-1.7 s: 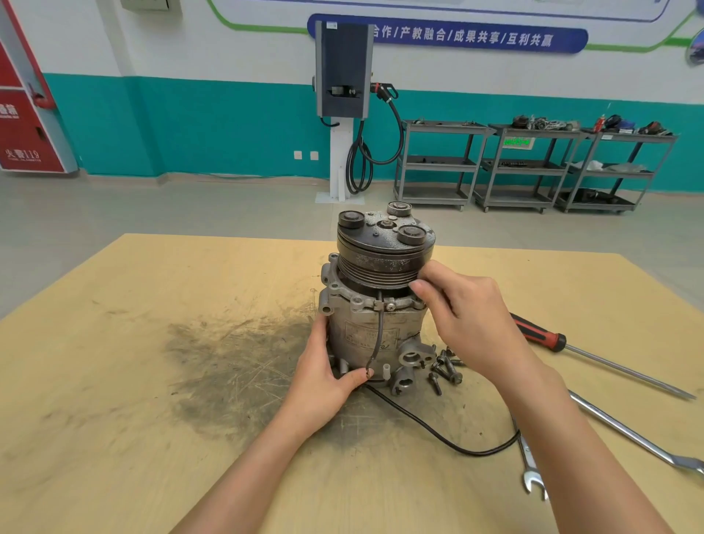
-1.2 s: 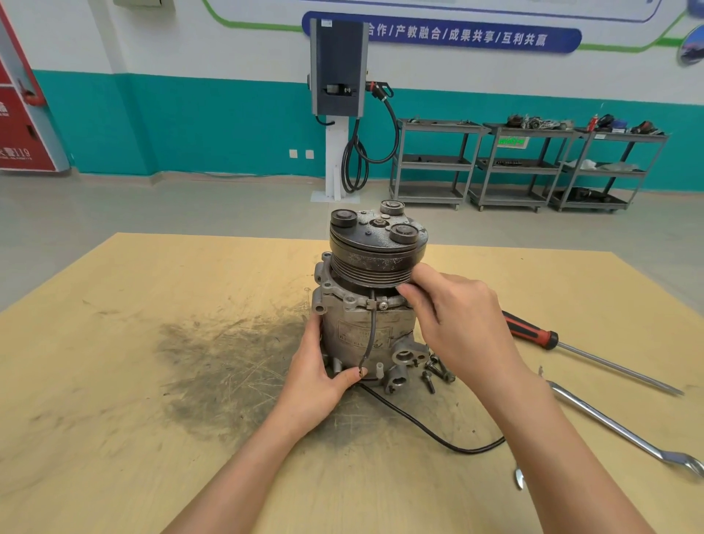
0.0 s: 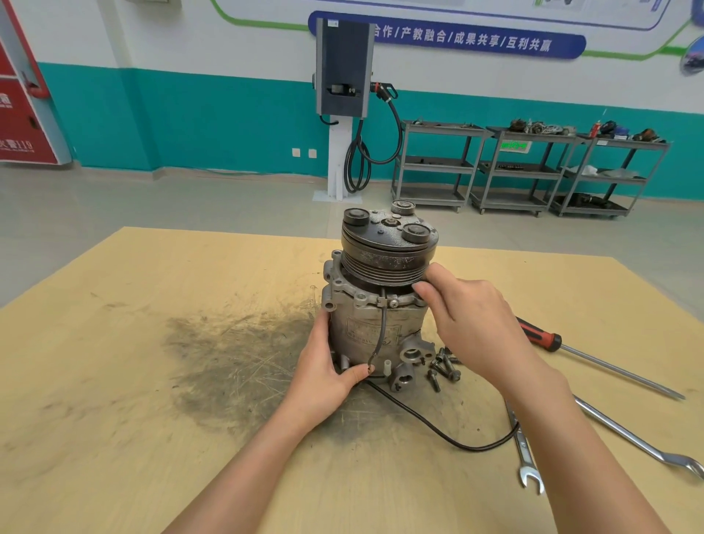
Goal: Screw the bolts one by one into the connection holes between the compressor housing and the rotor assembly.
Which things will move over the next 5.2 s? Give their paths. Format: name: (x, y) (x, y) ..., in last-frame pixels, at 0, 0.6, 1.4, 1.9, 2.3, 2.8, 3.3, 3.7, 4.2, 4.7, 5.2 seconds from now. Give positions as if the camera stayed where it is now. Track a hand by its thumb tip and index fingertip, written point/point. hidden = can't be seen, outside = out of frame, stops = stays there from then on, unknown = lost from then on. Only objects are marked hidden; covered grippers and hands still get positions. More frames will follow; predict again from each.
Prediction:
left hand: (373, 365)/(343, 302) (371, 364)/(343, 302) (372, 365)/(341, 306) (344, 327)/(309, 276) (353, 266)/(336, 244) (346, 276)/(332, 249) (341, 275)/(331, 249) (350, 276)/(334, 247) (361, 287)/(337, 249) (319, 285)/(292, 256) (342, 329)/(318, 296)
right hand: (416, 281)/(427, 292) (403, 305)/(434, 309) (394, 315)/(438, 320) (410, 320)/(448, 276) (388, 322)/(427, 230) (388, 317)/(430, 242) (391, 310)/(437, 261) (394, 314)/(429, 255) (404, 302)/(426, 237) (418, 284)/(436, 255) (416, 283)/(418, 285)

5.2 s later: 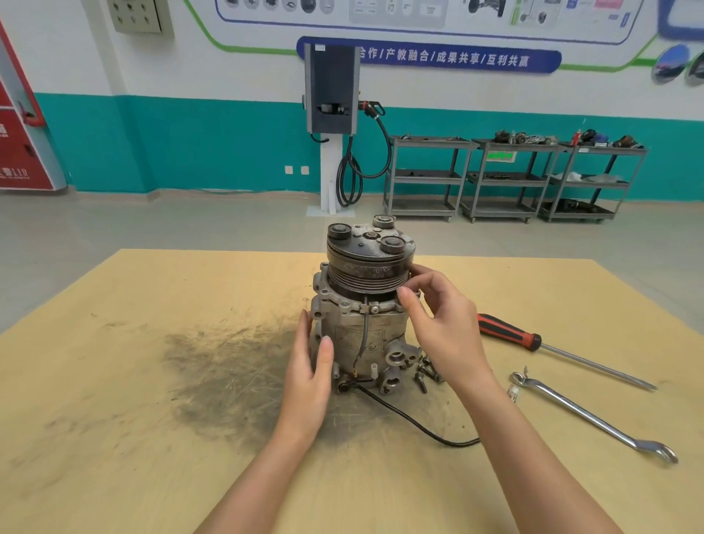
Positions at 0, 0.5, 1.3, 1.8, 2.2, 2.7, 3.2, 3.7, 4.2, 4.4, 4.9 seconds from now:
left hand: (331, 336)/(308, 306) (341, 339)/(321, 310) (344, 338)/(324, 309) (344, 341)/(328, 308) stops

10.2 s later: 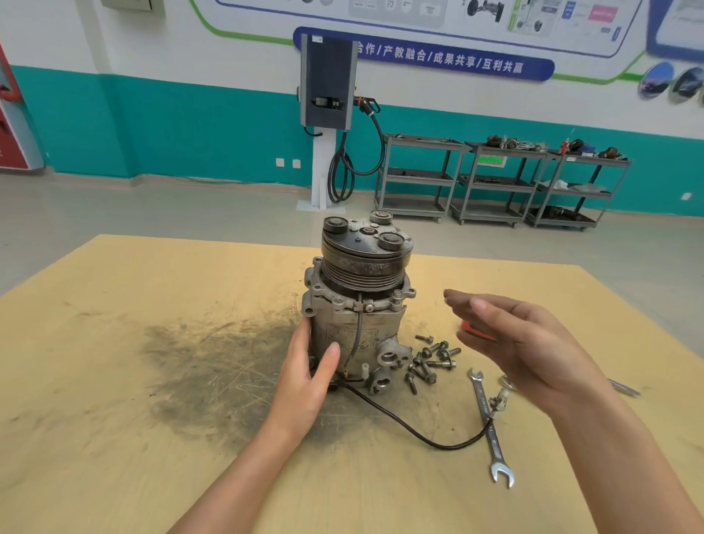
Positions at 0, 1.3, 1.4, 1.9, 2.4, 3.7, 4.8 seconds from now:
silver offset ring wrench: hidden (533, 345) (514, 320) (469, 276) (480, 297) (454, 341) (440, 253)
right hand: (468, 308)/(445, 306) (496, 333)/(476, 320) (481, 315)/(455, 291) (433, 283)/(407, 270) (452, 301)/(404, 262) (431, 346)/(408, 338) (440, 241)/(432, 259)

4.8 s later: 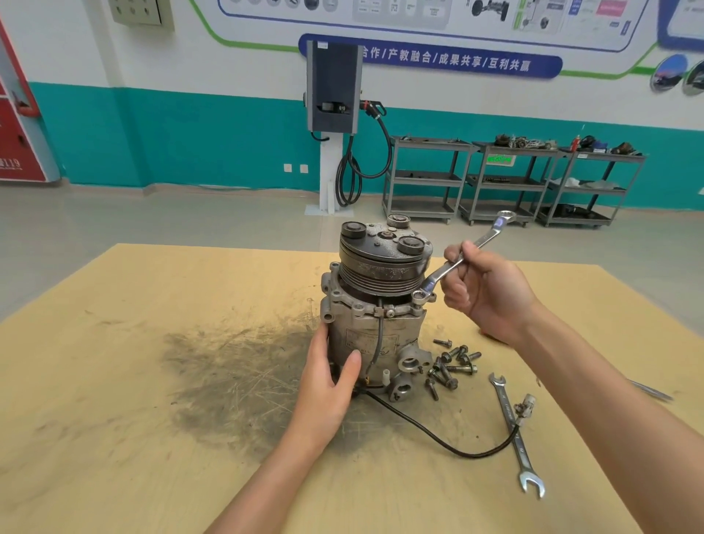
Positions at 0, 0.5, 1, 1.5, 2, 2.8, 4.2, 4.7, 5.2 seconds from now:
silver offset ring wrench: (464, 257) (497, 346) (515, 284) (475, 267) (511, 328) (494, 280) (462, 266) (444, 259) (485, 350)
right hand: (460, 244)/(453, 262) (465, 315)/(454, 319) (505, 267)/(474, 281) (472, 257)/(461, 270) (480, 297)/(465, 306) (488, 267)/(466, 282) (457, 254)/(450, 268) (438, 246)/(437, 259) (449, 319)/(440, 318)

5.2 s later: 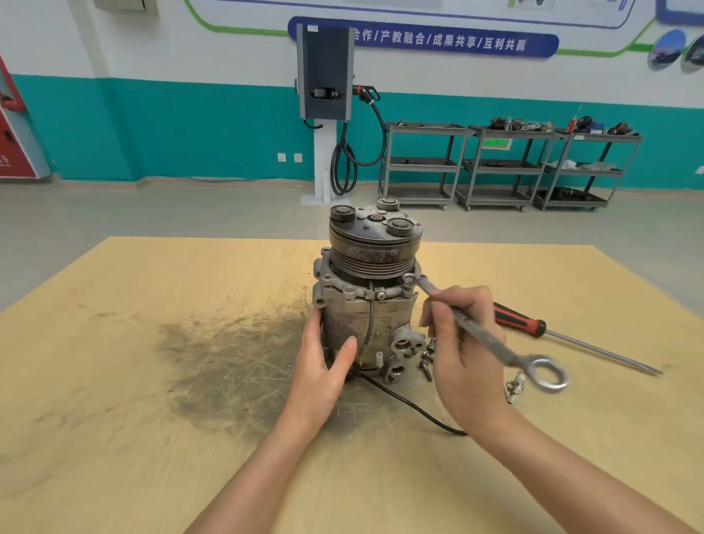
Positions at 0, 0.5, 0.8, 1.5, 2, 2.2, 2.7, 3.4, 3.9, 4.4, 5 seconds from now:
silver offset ring wrench: (473, 327) (502, 245) (466, 242) (464, 315) (478, 249) (461, 239) (495, 293) (453, 249) (500, 285) (499, 278) (478, 260)
right hand: (437, 298)/(428, 298) (487, 233)/(465, 252) (459, 234)/(449, 248) (433, 287)/(426, 287) (470, 240)/(453, 252) (454, 230)/(445, 247) (453, 272)/(438, 295) (448, 235)/(438, 252) (480, 263)/(457, 277) (479, 257)/(455, 272) (468, 245)/(451, 261)

